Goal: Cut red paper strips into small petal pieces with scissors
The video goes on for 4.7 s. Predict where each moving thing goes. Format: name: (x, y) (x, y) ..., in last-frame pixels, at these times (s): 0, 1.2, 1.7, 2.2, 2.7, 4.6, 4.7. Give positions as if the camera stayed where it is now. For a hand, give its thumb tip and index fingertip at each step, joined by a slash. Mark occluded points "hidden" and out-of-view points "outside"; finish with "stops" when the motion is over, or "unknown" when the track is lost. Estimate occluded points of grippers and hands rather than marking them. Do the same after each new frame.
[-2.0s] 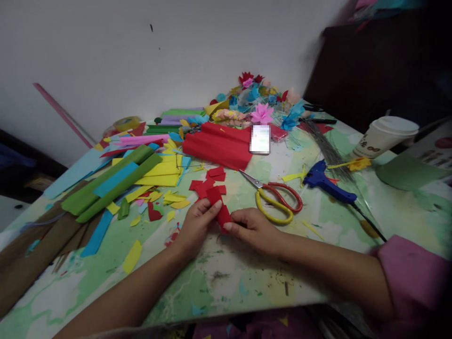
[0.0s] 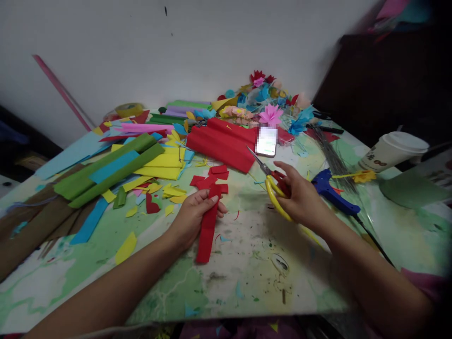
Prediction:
red paper strip: (208, 226) (205, 226) (205, 225) (204, 232) (202, 225) stops
scissors with yellow and red handles: (275, 185) (253, 220) (254, 220) (259, 209) (260, 199) (270, 201) (270, 201)
left hand: (222, 198)/(219, 199) (225, 199)/(224, 206) (223, 199)/(222, 205) (229, 205)/(227, 213) (220, 196)/(218, 201) (210, 190)/(209, 194) (210, 191)/(209, 193)
right hand: (273, 195)/(271, 169) (243, 229)/(244, 208) (243, 227)/(246, 217) (249, 217)/(253, 201) (266, 204)/(266, 195) (206, 249)/(193, 244) (209, 243)/(195, 235)

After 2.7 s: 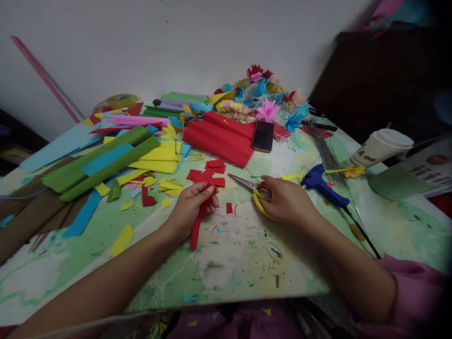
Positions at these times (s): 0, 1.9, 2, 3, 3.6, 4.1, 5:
red paper strip: (200, 217) (197, 219) (199, 218) (214, 192) (223, 181) (228, 192) (228, 192)
scissors with yellow and red handles: (257, 192) (267, 194) stops
left hand: (218, 188)/(216, 193) (208, 183)/(207, 186) (208, 183)/(207, 186) (209, 180)/(222, 183) (227, 197)/(223, 199) (230, 202)/(226, 208) (236, 209)/(232, 216)
right hand: (262, 197)/(263, 188) (204, 238)/(192, 234) (207, 233)/(194, 226) (217, 204)/(220, 212) (226, 193)/(230, 194) (230, 189)/(232, 199) (228, 189)/(232, 198)

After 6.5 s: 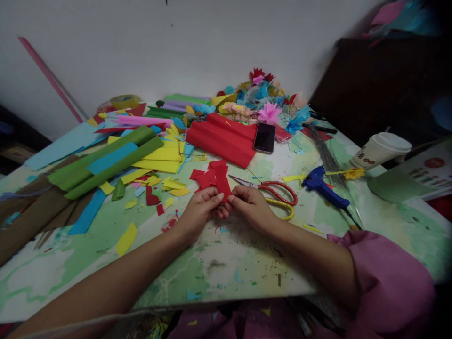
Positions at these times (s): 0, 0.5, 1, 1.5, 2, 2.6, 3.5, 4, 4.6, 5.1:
red paper strip: (223, 186) (227, 184) (231, 196) (231, 206) (235, 205) (219, 192) (216, 190) (218, 190) (232, 189) (236, 194)
left hand: (230, 196)/(225, 201) (233, 199)/(227, 199) (232, 209)/(228, 202) (238, 208)/(228, 220) (244, 215)/(237, 226) (229, 194)/(226, 202) (226, 191)/(222, 203) (228, 193)/(220, 205) (234, 201)/(226, 209) (239, 209)/(229, 220)
right hand: (228, 197)/(233, 207) (226, 196)/(235, 207) (238, 183)/(242, 197) (233, 191)/(245, 204) (237, 189)/(246, 203) (229, 191)/(235, 205) (222, 202)/(231, 218) (223, 202)/(235, 218) (234, 192)/(240, 205) (236, 189)/(246, 203)

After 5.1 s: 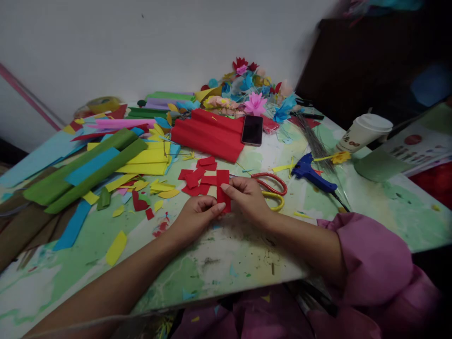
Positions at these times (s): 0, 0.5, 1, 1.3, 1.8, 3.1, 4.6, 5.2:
red paper strip: (223, 190) (222, 189) (226, 194) (225, 194) (224, 198) (218, 190) (203, 184) (206, 185)
scissors with yellow and red handles: (262, 186) (262, 186) (262, 186) (262, 186) (262, 186) (262, 186) (251, 213) (246, 217)
left hand: (227, 205)/(219, 216) (228, 206)/(213, 217) (233, 216)/(227, 225) (233, 216)/(225, 226) (234, 215)/(227, 228) (219, 198)/(214, 208) (206, 185)/(208, 194) (211, 193)/(208, 191)
right hand: (222, 186)/(234, 198) (222, 185)/(234, 199) (224, 182)/(241, 196) (223, 183)/(240, 196) (222, 185)/(237, 198) (222, 172)/(229, 190) (240, 222)/(243, 201) (236, 226)/(238, 207)

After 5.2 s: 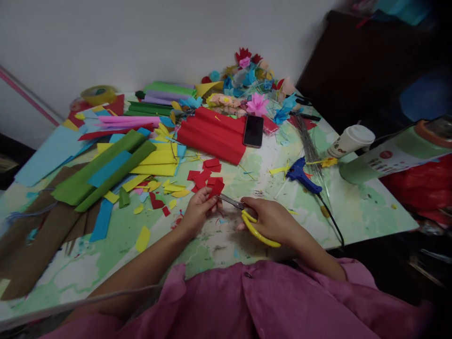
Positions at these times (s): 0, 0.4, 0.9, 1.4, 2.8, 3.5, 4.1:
red paper strip: (215, 189) (216, 189) (215, 189) (215, 190) (215, 197) (222, 196) (225, 203)
scissors with yellow and red handles: (247, 214) (247, 213) (248, 209) (247, 212) (244, 202) (242, 185) (239, 188)
right hand: (240, 223)/(241, 206) (240, 220)/(243, 209) (241, 215)/(246, 208) (239, 223)/(240, 202) (235, 207)/(238, 199) (229, 193)/(232, 180) (226, 196)/(230, 183)

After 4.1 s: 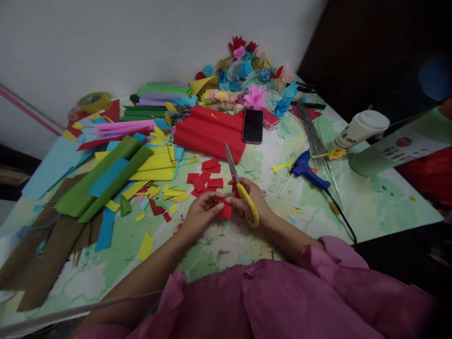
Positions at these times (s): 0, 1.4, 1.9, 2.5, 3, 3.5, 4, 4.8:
red paper strip: (225, 207) (226, 206) (226, 204) (227, 202) (214, 201) (196, 191) stops
scissors with yellow and red handles: (239, 189) (241, 191) (241, 189) (245, 187) (237, 195) (229, 208) stops
left hand: (224, 204)/(222, 198) (222, 203)/(219, 198) (221, 202)/(217, 200) (219, 202)/(215, 200) (205, 190)/(199, 189) (188, 182)/(189, 179) stops
right hand: (226, 200)/(230, 185) (225, 201)/(229, 185) (227, 200)/(230, 184) (228, 194)/(235, 180) (223, 204)/(228, 190) (222, 218)/(224, 194) (224, 215)/(227, 198) (225, 215)/(229, 200)

